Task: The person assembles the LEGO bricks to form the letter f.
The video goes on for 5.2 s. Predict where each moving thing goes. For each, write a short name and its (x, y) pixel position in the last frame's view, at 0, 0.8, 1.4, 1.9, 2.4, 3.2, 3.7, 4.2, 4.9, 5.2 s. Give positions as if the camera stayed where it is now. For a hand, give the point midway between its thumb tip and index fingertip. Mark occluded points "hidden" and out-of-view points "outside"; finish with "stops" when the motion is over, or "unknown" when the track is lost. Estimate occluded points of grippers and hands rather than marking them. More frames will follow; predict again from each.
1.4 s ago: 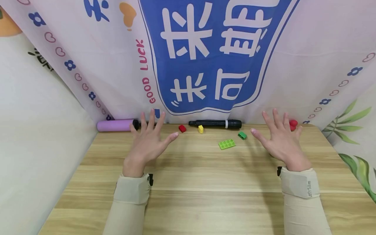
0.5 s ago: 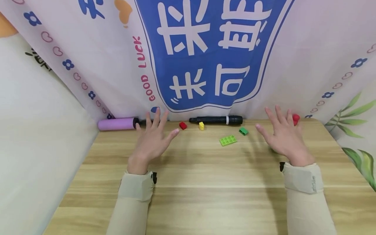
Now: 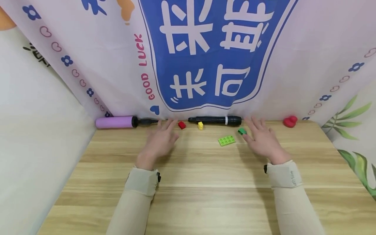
small red LEGO brick: (182, 125) (182, 125) hidden hidden (193, 154) (196, 156) (196, 157) stops
small green LEGO brick: (242, 131) (242, 137) (245, 140) (246, 146) (243, 149) (231, 140) (220, 136) (213, 138) (206, 148) (205, 153)
left hand: (173, 126) (178, 132) (181, 133) (178, 145) (191, 154) (191, 154) (191, 157) (193, 158) stops
right hand: (238, 126) (235, 136) (236, 139) (237, 147) (237, 150) (223, 142) (211, 136) (205, 138) (197, 149) (197, 155)

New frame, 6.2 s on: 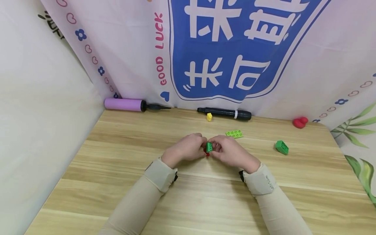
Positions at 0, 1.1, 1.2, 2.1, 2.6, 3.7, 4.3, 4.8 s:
flat lime green LEGO plate: (234, 134) (234, 134) (234, 134) (234, 134) (234, 134) (222, 139) (211, 143) (211, 146)
left hand: (201, 151) (200, 151) (200, 151) (200, 151) (201, 152) (202, 145) (199, 144) (199, 146)
right hand: (204, 148) (202, 149) (202, 149) (202, 149) (205, 146) (219, 138) (208, 144) (208, 146)

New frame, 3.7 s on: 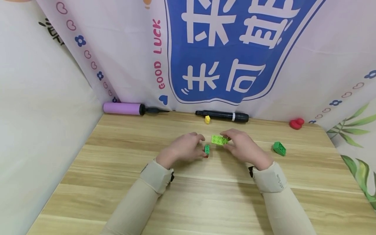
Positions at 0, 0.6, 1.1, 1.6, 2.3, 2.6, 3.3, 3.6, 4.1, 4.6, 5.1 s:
flat lime green LEGO plate: (220, 140) (210, 145) (210, 147) stops
small yellow LEGO brick: (207, 119) (207, 119) (207, 119) (207, 119) (207, 119) (207, 119) (207, 119) (207, 119) (206, 122) (218, 133) (218, 134)
left hand: (201, 147) (198, 146) (197, 148) (197, 149) (197, 149) stops
right hand: (217, 140) (207, 146) (206, 148) (207, 148) (207, 149) (206, 149) (205, 144) (201, 125) (203, 127) (215, 128) (213, 135)

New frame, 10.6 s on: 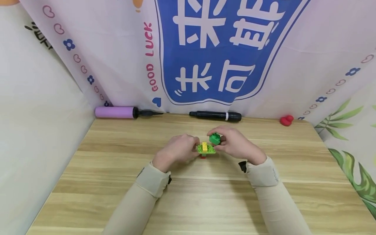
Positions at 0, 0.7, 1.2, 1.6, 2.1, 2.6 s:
larger green LEGO brick: (215, 139) (213, 141) (210, 142) stops

